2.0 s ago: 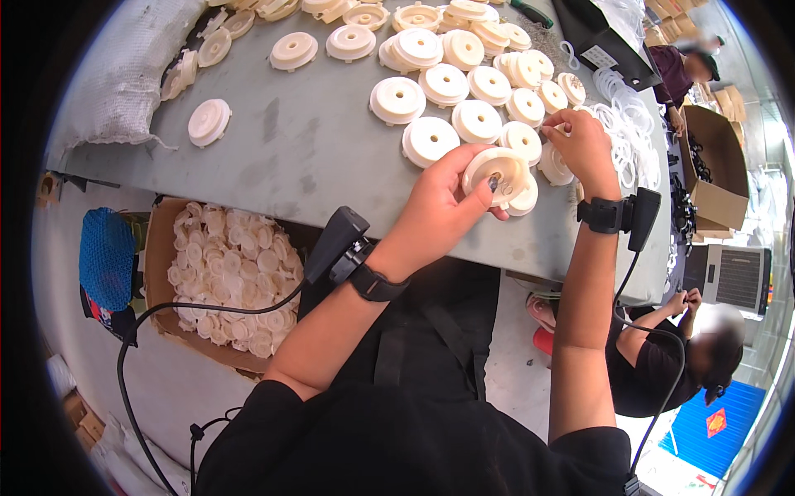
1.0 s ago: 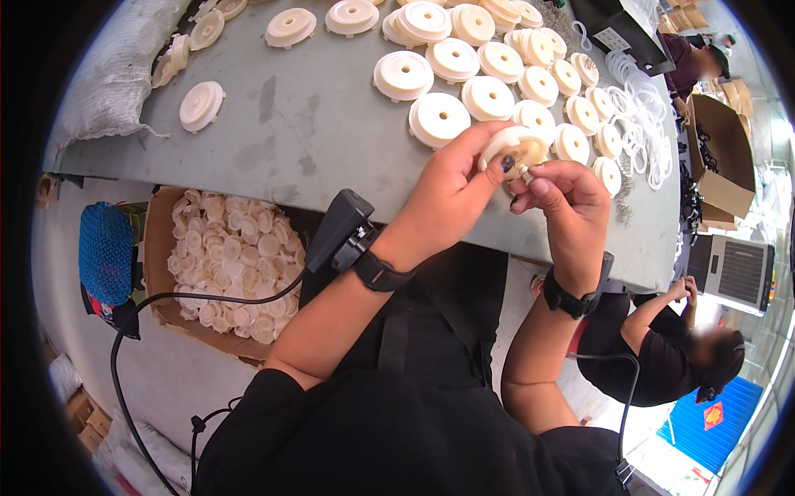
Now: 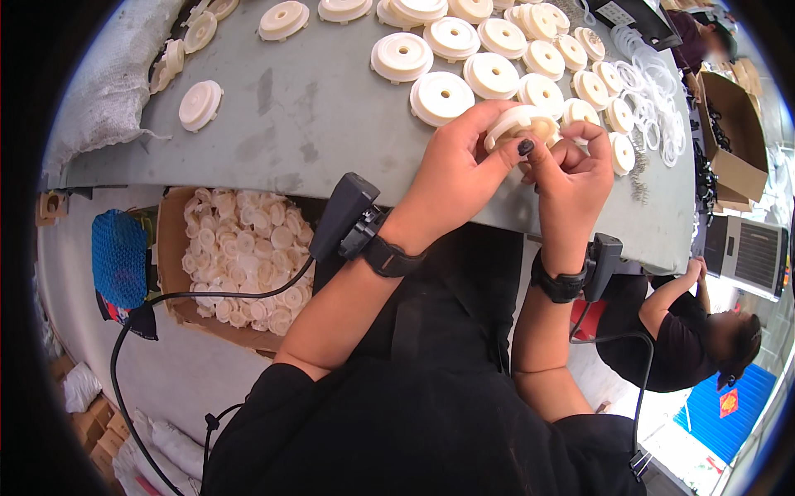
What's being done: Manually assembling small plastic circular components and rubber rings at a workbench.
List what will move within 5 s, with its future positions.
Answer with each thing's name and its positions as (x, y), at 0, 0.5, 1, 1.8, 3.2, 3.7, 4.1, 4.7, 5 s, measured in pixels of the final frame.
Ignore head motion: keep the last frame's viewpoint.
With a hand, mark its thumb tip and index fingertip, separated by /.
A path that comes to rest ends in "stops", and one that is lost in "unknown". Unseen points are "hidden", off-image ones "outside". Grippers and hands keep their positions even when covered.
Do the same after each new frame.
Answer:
cream plastic round lid: (522, 129) (532, 164) (530, 159) (522, 151) (484, 332) (269, 100) hidden hidden hidden
left hand: (523, 140)/(524, 108) (525, 169)/(534, 149) (527, 167)/(536, 141) (524, 160)/(535, 121) (470, 331)/(476, 331) (274, 121)/(241, 77) (214, 116)/(202, 92) (349, 100)/(341, 59) (401, 95)/(398, 60)
right hand: (534, 137)/(546, 127) (540, 174)/(548, 163) (614, 83)/(613, 77) (511, 13)/(514, 10) (504, 303)/(528, 291) (509, 233)/(510, 223) (514, 203)/(507, 193) (581, 180)/(581, 169) (534, 180)/(563, 144)

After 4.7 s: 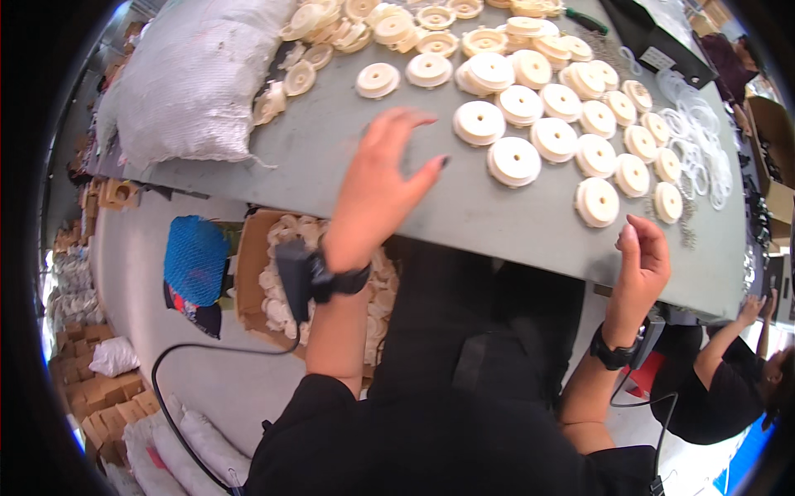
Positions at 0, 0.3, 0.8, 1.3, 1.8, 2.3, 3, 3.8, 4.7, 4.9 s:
cream plastic round lid: (598, 201) (593, 202) (579, 198) (563, 182) (575, 209) (578, 207) (574, 198) (570, 190) (559, 199) (557, 191)
left hand: (438, 159)/(430, 124) (478, 155)/(475, 124) (476, 156)/(466, 122) (573, 188)/(567, 163) (567, 216)/(584, 190) (573, 218)/(590, 191) (573, 212)/(585, 178) (576, 200)/(581, 173) (561, 215)/(575, 175) (557, 204)/(566, 166)
right hand: (629, 228)/(629, 218) (589, 230)/(614, 196) (574, 222)/(598, 185) (666, 196)/(661, 189) (681, 189)/(684, 186) (711, 175)/(711, 173) (702, 173)/(702, 167) (578, 201)/(584, 193) (546, 116)/(562, 80) (592, 93)/(589, 76)

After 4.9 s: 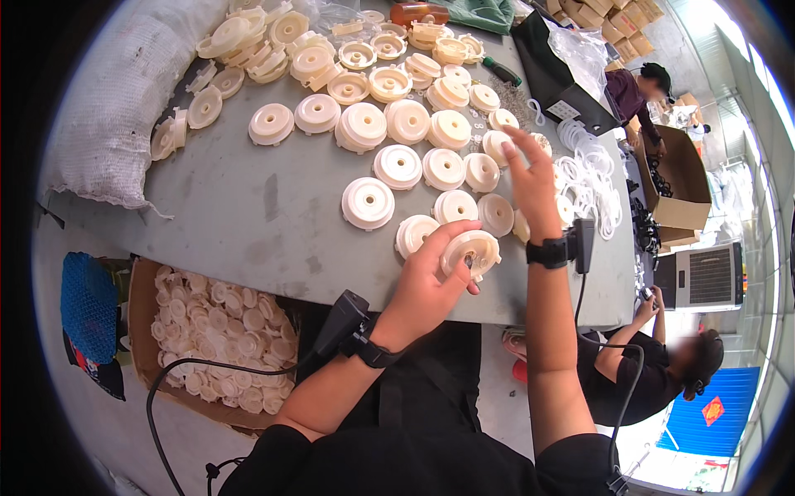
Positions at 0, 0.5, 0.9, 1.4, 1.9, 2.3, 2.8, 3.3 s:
cream plastic round lid: (471, 254) (470, 252) (473, 247) (473, 243) (471, 242) (472, 240) (448, 240) (468, 239)
small white plastic plug: hidden (528, 143) (494, 263) (479, 251) hidden hidden hidden (473, 251)
left hand: (468, 263)/(476, 225) (470, 261)/(478, 222) (467, 255)/(479, 215) (471, 260)/(478, 218) (475, 257)/(473, 225) (470, 256)/(474, 224) (451, 256)/(452, 219) (467, 254)/(469, 221)
right hand: (501, 148)/(500, 131) (526, 152)/(529, 148) (487, 277)/(494, 258) (486, 258)/(484, 247) (483, 254)/(482, 245) (484, 250)/(482, 243) (471, 254)/(462, 241) (485, 259)/(478, 248)

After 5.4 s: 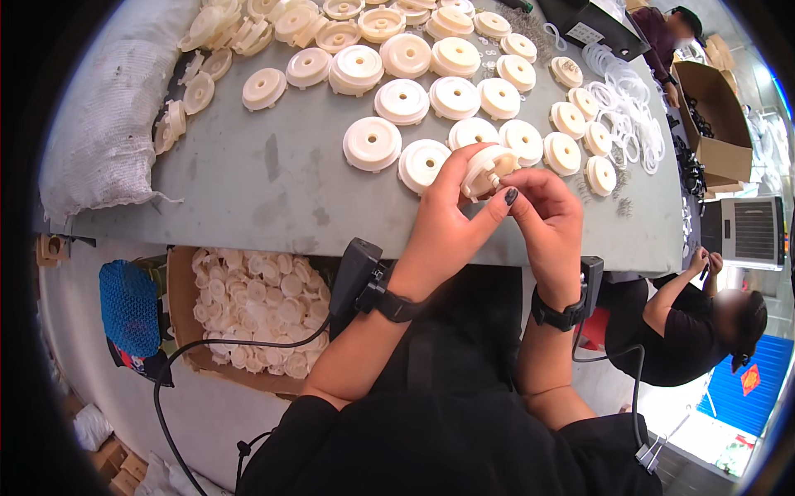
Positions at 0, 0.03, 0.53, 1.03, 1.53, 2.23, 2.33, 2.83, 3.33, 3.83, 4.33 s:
cream plastic round lid: (489, 171) (488, 172) (488, 168) (497, 172) (509, 195) (499, 183) (486, 178) (484, 287) (482, 309) (468, 320) (361, 330)
left hand: (508, 194)/(493, 147) (508, 194)/(494, 147) (506, 188)/(489, 149) (499, 184)/(499, 156) (506, 200)/(509, 184) (500, 189)/(501, 155) (492, 184)/(491, 149) (468, 277)/(495, 232) (473, 298)/(496, 258) (455, 308)/(467, 281) (357, 352)/(374, 311)
right hand: (508, 194)/(505, 179) (507, 193)/(504, 179) (499, 181)/(500, 169) (503, 181)/(508, 161) (514, 204)/(519, 189) (527, 95)/(530, 97) (528, 94)/(530, 95) (502, 258)/(508, 245) (508, 288)/(509, 272) (481, 300)/(499, 287) (529, 219)/(533, 212)

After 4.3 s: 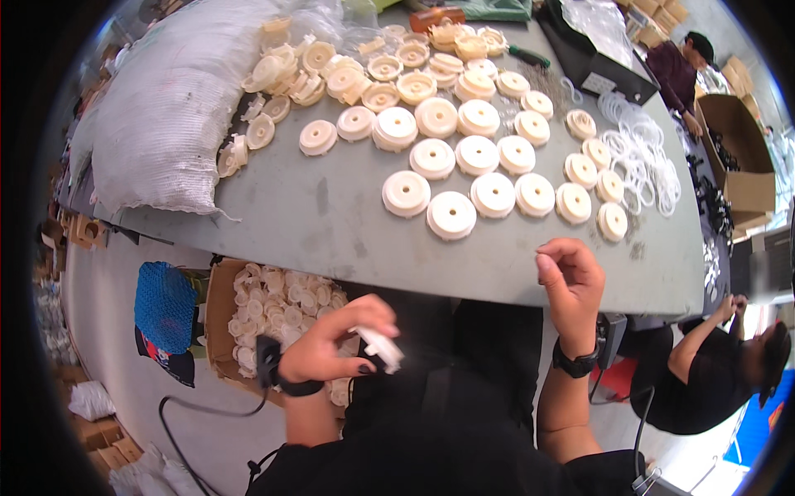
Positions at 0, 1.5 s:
cream plastic round lid: (532, 128) (535, 102)
left hand: (373, 366)/(392, 334) (454, 203)/(444, 181)
right hand: (535, 262)/(538, 255) (534, 102)/(542, 79)

